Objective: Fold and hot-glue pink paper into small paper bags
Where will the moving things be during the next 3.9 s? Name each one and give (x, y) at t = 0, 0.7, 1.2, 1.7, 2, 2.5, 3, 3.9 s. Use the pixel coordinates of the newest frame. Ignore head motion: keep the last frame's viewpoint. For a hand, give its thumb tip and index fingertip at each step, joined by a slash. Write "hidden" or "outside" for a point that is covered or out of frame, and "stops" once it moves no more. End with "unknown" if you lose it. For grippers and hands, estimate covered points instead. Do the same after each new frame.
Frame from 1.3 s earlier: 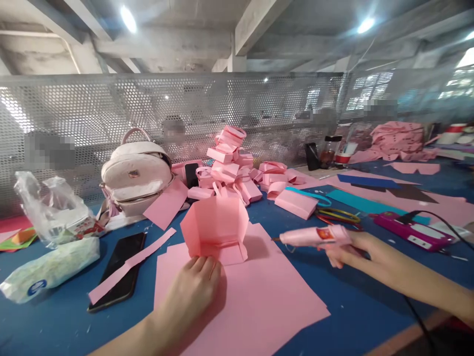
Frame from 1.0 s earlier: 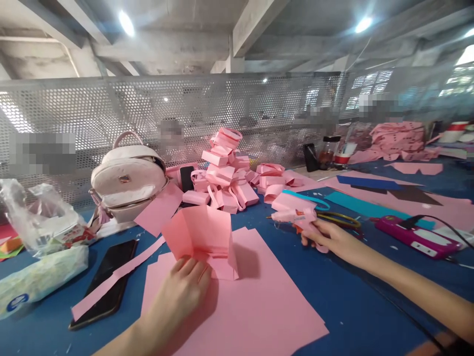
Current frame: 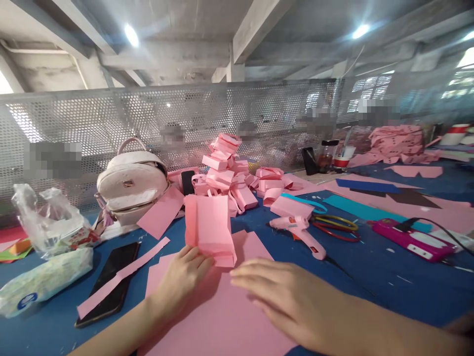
partly folded pink paper bag: (210, 229) (207, 240) (204, 239) (206, 242) (215, 238) (217, 258) (211, 276) (213, 271)
left hand: (206, 265)/(213, 269) (208, 285)/(220, 275) (200, 259)/(205, 271) (199, 266)/(200, 270) (209, 272)/(215, 277) (188, 271)/(201, 273) (186, 266)/(200, 270) (187, 266)/(200, 272)
right hand: (258, 291)/(233, 284) (231, 270)/(230, 275) (231, 261)/(228, 268) (228, 254)/(230, 265) (222, 283)/(233, 285) (229, 279)/(227, 291) (226, 269)/(209, 261) (221, 295)/(207, 299)

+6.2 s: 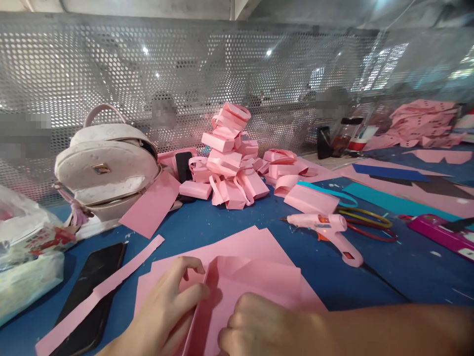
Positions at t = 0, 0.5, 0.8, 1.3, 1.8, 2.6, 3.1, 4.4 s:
partly folded pink paper bag: (233, 292) (231, 325) (252, 338) (267, 353) (265, 350) (266, 355) outside hidden
small finished pink bag with handle: (195, 190) (195, 190) (195, 190) (193, 185) (191, 185) (204, 187) (201, 208) (205, 200)
left hand: (189, 296)/(209, 300) (193, 299)/(211, 305) (203, 239)/(216, 236) (213, 203)/(213, 194) (217, 197)/(216, 188) (208, 182)/(208, 172) (168, 181)/(171, 180) (198, 206)/(197, 198)
right hand: outside (249, 302)/(241, 302) (250, 303)/(241, 308) (253, 309)/(240, 311) (252, 308)/(237, 307) (254, 308)/(242, 316) (257, 312)/(242, 312) unknown

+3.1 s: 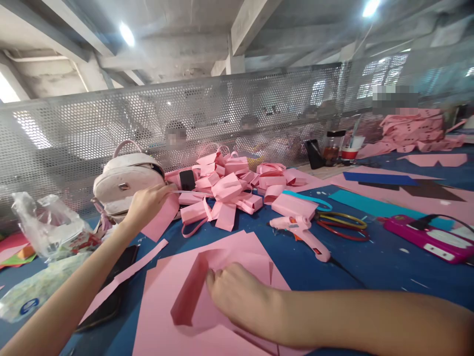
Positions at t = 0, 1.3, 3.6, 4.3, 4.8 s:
pink hot glue gun: (299, 227) (299, 227) (297, 214) (251, 207) (241, 215)
partly folded pink paper bag: (215, 292) (224, 318) stops
long translucent glue stick: hidden hidden (296, 221) (267, 222) (254, 228)
small finished pink bag with handle: (194, 213) (197, 206) (184, 213) stops
left hand: (168, 192)/(172, 192) (192, 212)/(193, 206) outside (277, 241)/(280, 248) (253, 232)/(255, 243)

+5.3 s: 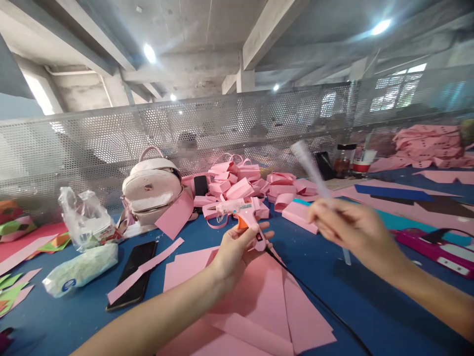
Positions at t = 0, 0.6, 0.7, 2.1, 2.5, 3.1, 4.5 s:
pink hot glue gun: (244, 212) (239, 211) (239, 211) (232, 210) (233, 212) (233, 212) (253, 203)
long translucent glue stick: (323, 198) (373, 210) (362, 195) (351, 182) (350, 184) (338, 184) (309, 216)
left hand: (264, 221)/(265, 226) (252, 222)/(253, 220) (252, 223)/(252, 220) (246, 221)/(245, 218) (251, 228)/(247, 223) (252, 227)/(249, 224) (231, 239)/(233, 236)
right hand: (312, 205)/(310, 223) (418, 159)/(363, 192) (420, 158)/(364, 187) (306, 185)/(304, 196) (298, 191)/(298, 195) (294, 190)/(292, 195) (254, 206)/(245, 216)

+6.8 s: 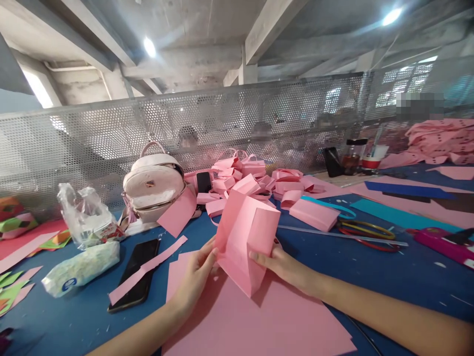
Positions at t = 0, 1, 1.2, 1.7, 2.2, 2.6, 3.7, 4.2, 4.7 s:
partly folded pink paper bag: (244, 240) (249, 272) (247, 276) (242, 273) (247, 289) (248, 284) (241, 257) (227, 248) (227, 253)
left hand: (223, 245)/(233, 240) (235, 266)/(230, 258) (236, 269)/(231, 282) (225, 258)/(218, 282) (230, 266)/(215, 293) (229, 262)/(224, 287) (215, 270)/(224, 246) (213, 275)/(213, 234) (209, 274)/(213, 244)
right hand: (247, 250)/(238, 243) (257, 247)/(236, 251) (255, 253)/(236, 255) (262, 227)/(239, 233) (223, 238)/(224, 242) (231, 236)/(225, 246) (215, 261)/(215, 267) (216, 251)/(213, 262) (235, 242)/(210, 217)

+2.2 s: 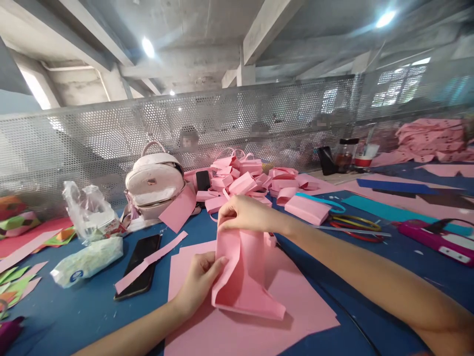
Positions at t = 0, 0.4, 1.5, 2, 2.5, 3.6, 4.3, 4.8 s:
partly folded pink paper bag: (243, 269) (243, 265) (237, 243) (225, 235) (225, 240) (228, 237) (227, 221) (225, 221)
left hand: (228, 253)/(215, 278) (227, 249)/(223, 272) (214, 256)/(222, 236) (213, 261)/(212, 225) (209, 261)/(213, 235) (233, 256)/(228, 227) (226, 251)/(224, 226) (222, 244)/(228, 235)
right hand: (221, 228)/(222, 232) (228, 225)/(223, 234) (215, 248)/(215, 254) (215, 239)/(213, 249) (233, 231)/(209, 209) (219, 233)/(206, 206) (220, 236)/(219, 245) (216, 237)/(209, 240)

